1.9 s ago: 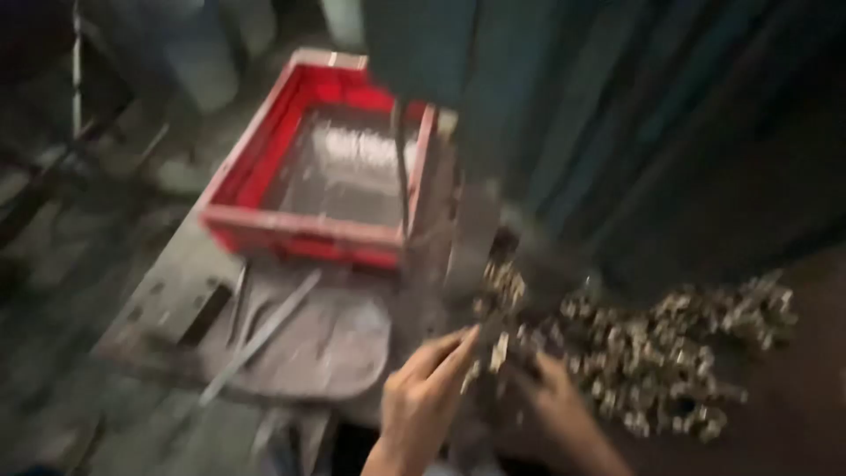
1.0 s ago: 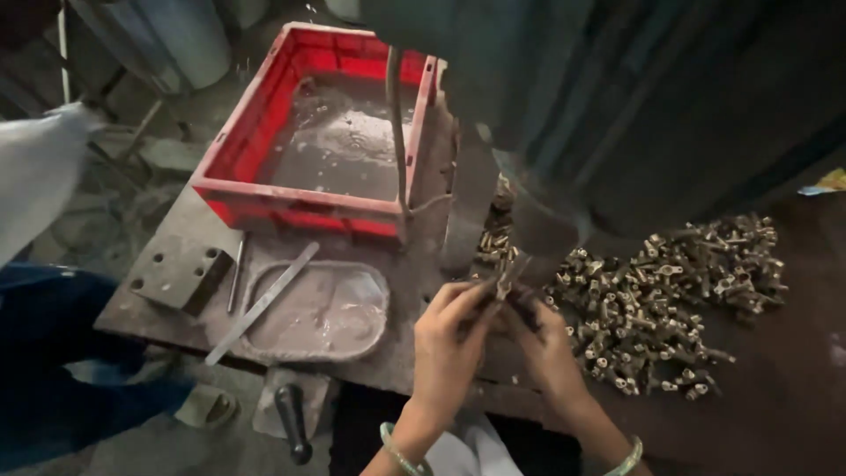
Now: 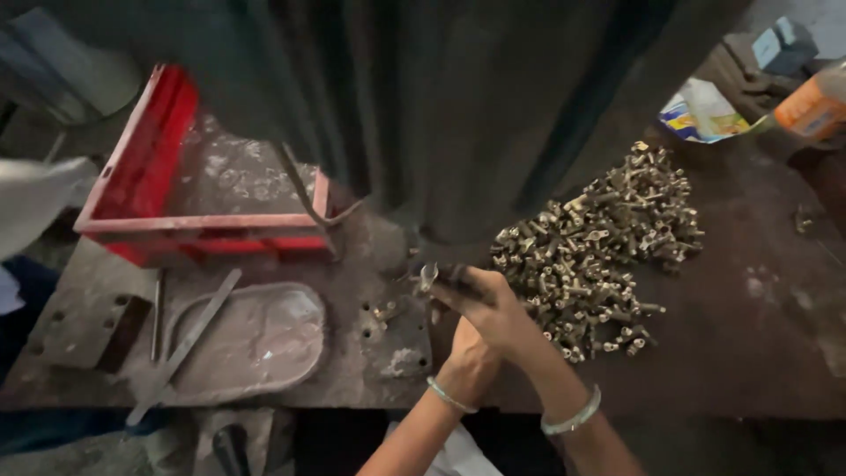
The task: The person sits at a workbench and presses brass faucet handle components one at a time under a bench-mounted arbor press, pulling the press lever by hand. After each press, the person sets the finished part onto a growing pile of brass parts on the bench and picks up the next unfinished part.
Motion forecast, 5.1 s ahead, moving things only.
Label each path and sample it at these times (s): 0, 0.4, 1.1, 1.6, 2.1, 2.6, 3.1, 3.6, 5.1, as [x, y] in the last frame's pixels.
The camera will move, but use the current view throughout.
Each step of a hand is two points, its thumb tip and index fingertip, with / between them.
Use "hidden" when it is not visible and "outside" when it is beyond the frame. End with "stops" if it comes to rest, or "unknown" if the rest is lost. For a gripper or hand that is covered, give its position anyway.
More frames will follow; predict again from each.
dark cloth rag: [457, 278] [455, 264] [454, 260] [451, 284] [441, 274] [442, 279] [447, 280] [444, 285] [443, 350]
brass faucet body: hidden [444, 394] [412, 363] [385, 337] stops
small brass pin: hidden hidden [476, 356] [443, 359] [409, 363] [371, 366] [390, 358] hidden hidden
left hand: [516, 325]/[519, 318] [459, 398]/[461, 385] [398, 358]/[405, 331] [421, 402]/[431, 385] [291, 335]/[293, 326] [372, 376]/[365, 365] [397, 365]/[391, 353] [377, 345]/[382, 314] [393, 351]/[391, 327]
right hand: [440, 295]/[434, 283] [440, 283]/[428, 280] [442, 286]/[426, 271] [429, 292]/[418, 283] [419, 289]/[408, 282] [421, 290]/[409, 282] [425, 293]/[418, 284] [424, 300]/[417, 284] [440, 371]/[437, 359]

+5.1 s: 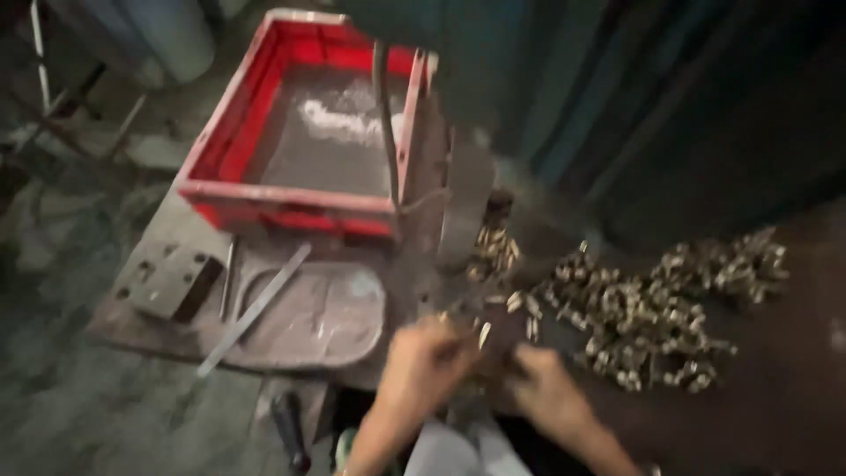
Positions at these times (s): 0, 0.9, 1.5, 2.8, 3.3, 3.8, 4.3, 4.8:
dark cloth rag: [509, 364] [535, 296] [534, 292] [537, 292] [530, 290] [526, 287] [532, 291] [536, 290]
brass faucet body: [484, 333] [515, 286] [511, 285] [513, 283] [506, 283] [501, 281] [510, 279] [513, 280]
brass faucet body: hidden hidden [553, 350] [462, 351] stops
small brass pin: hidden hidden hidden hidden hidden [429, 359] [457, 365] hidden
left hand: [470, 356]/[469, 333] [503, 313]/[499, 279] [560, 361]/[552, 333] [520, 417]/[533, 404] [365, 331]/[371, 320] [417, 373]/[411, 362] [456, 373]/[438, 362] [461, 327]/[460, 309]
right hand: [504, 384]/[500, 371] [518, 311]/[513, 294] [523, 307]/[509, 294] [514, 303]/[508, 285] [509, 304]/[499, 290] [509, 300]/[499, 288] [511, 298]/[501, 285] [514, 300]/[508, 285]

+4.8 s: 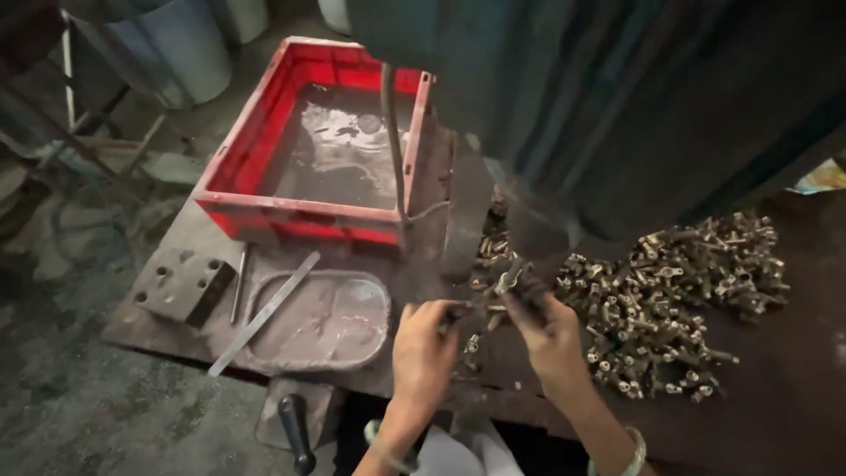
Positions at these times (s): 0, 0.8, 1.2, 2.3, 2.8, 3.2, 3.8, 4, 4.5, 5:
dark cloth rag: [531, 290] [528, 280] [504, 370] [536, 291] [527, 293] [535, 272] [533, 272] [535, 277] [528, 293] [518, 288]
brass faucet body: [472, 346] [472, 346] [472, 346] [512, 283] [511, 289] [520, 275] [513, 275] [512, 278] [494, 287] [487, 281]
brass faucet body: hidden hidden hidden hidden hidden [542, 370] [459, 343] stops
left hand: [459, 326]/[457, 308] [463, 309]/[448, 276] [463, 346]/[455, 316] [484, 303]/[481, 276] [543, 348]/[539, 325] [524, 389]/[525, 358] [528, 326]/[529, 317] [526, 347]/[527, 337] [364, 330]/[366, 321] [405, 370]/[405, 359]
right hand: [510, 299]/[504, 284] [518, 313]/[508, 298] [503, 361]/[504, 355] [513, 305]/[509, 290] [517, 310]/[507, 292] [525, 300]/[510, 288] [517, 305]/[502, 288] [510, 307]/[497, 293] [509, 306]/[498, 293] [502, 299]/[494, 288]

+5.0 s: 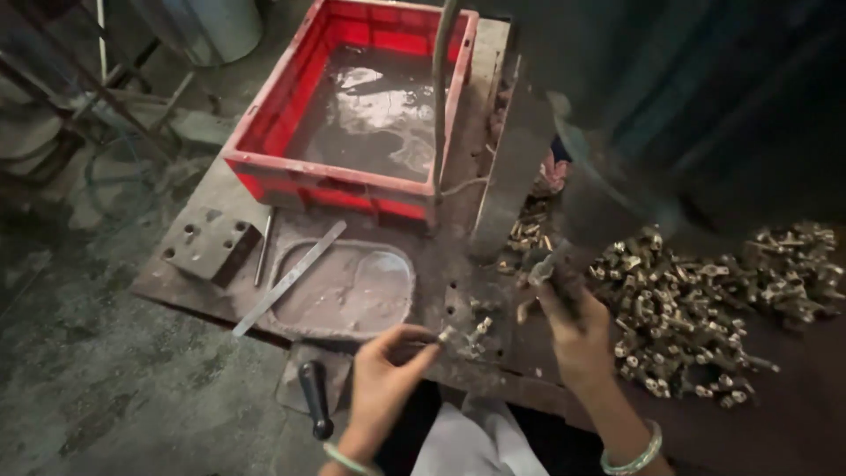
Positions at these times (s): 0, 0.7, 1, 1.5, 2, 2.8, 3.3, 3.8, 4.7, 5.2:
dark cloth rag: [566, 279] [581, 278] [582, 281] [582, 278] [554, 312] [515, 338] [563, 291] [577, 288] [529, 263] [519, 279]
brass faucet body: [543, 268] [558, 270] [561, 267] [562, 266] [547, 284] hidden hidden hidden hidden hidden
brass faucet body: [481, 328] [481, 328] [481, 328] [481, 328] [487, 322] [496, 314] [550, 278] [560, 273] [547, 268] [551, 276]
brass faucet body: hidden hidden hidden hidden hidden hidden hidden hidden [567, 400] [542, 366]
small brass pin: [444, 336] [482, 349] hidden hidden hidden hidden hidden hidden hidden hidden
left hand: [437, 351]/[436, 340] [476, 347]/[471, 325] [497, 322]/[502, 302] [473, 352]/[464, 323] [521, 315]/[542, 288] [483, 330]/[485, 300] [543, 296]/[532, 262] [550, 310]/[537, 270] [567, 374]/[555, 372] [528, 391]/[551, 365]
right hand: [547, 289]/[539, 277] [553, 291]/[544, 283] [555, 293]/[548, 281] [552, 291]/[538, 282] [551, 323]/[543, 302] [516, 343]/[512, 324] [549, 307]/[547, 290] [553, 300]/[553, 282] [521, 279]/[528, 270] [519, 284]/[527, 250]

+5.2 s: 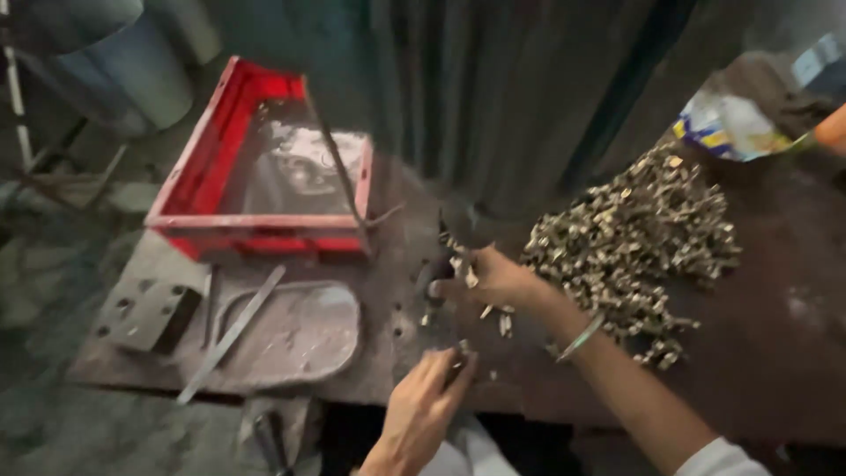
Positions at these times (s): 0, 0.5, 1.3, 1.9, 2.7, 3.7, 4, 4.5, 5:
dark cloth rag: [435, 278] [439, 268] [452, 241] [444, 248] [443, 250] [434, 261] [461, 272] [447, 311] [469, 317]
brass faucet body: [464, 268] [468, 260] [470, 260] [469, 260] [466, 263] [459, 254] [482, 287] hidden hidden
brass faucet body: [461, 354] [447, 342] [424, 323] [424, 323] [424, 323] [424, 323] [424, 323] [441, 340] [447, 346]
small brass pin: hidden [508, 335] [348, 333] [354, 323] hidden hidden hidden hidden hidden
left hand: [460, 382]/[475, 352] [448, 378]/[453, 333] [352, 337]/[350, 325] [340, 332]/[342, 322] [424, 349]/[414, 337] [423, 304]/[416, 266] [435, 327]/[431, 294] [346, 290]/[338, 265] [450, 345]/[437, 320]
right hand: [434, 282]/[439, 249] [437, 284]/[446, 277] [435, 250]/[439, 252] [435, 250]/[435, 252] [430, 252]/[431, 250] [446, 278]/[438, 263] [456, 311]/[454, 300] [477, 344]/[463, 334] [472, 337]/[467, 302]

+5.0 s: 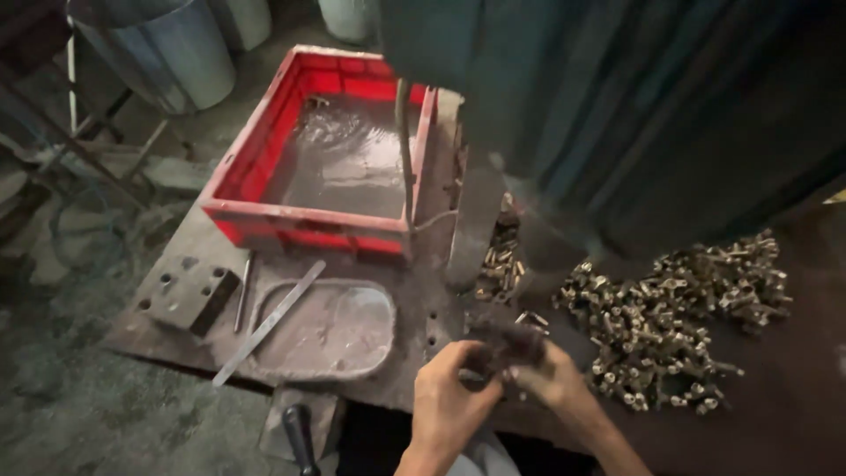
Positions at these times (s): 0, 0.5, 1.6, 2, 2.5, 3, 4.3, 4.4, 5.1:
dark cloth rag: [509, 344] [499, 296] [501, 278] [491, 281] [488, 288] [503, 270] [493, 277] stops
brass faucet body: [509, 377] [532, 293] [554, 291] [535, 288] [531, 295] [528, 295] [502, 295] [505, 298] [516, 294]
brass faucet body: hidden hidden [588, 349] [524, 411] [496, 381] [471, 355] stops
left hand: [494, 372]/[483, 345] [529, 320]/[509, 285] [576, 356]/[563, 343] [527, 430]/[526, 410] [461, 399]/[471, 343] [519, 414]/[521, 402] [451, 387]/[447, 372] [460, 386]/[459, 369] [454, 350]/[450, 324]
right hand: [511, 365]/[508, 328] [500, 302]/[495, 294] [489, 284]/[490, 286] [487, 297]/[484, 298] [484, 310]/[482, 306] [477, 280]/[476, 278] [486, 276]/[486, 288] [483, 278]/[486, 291] [489, 283]/[484, 290]

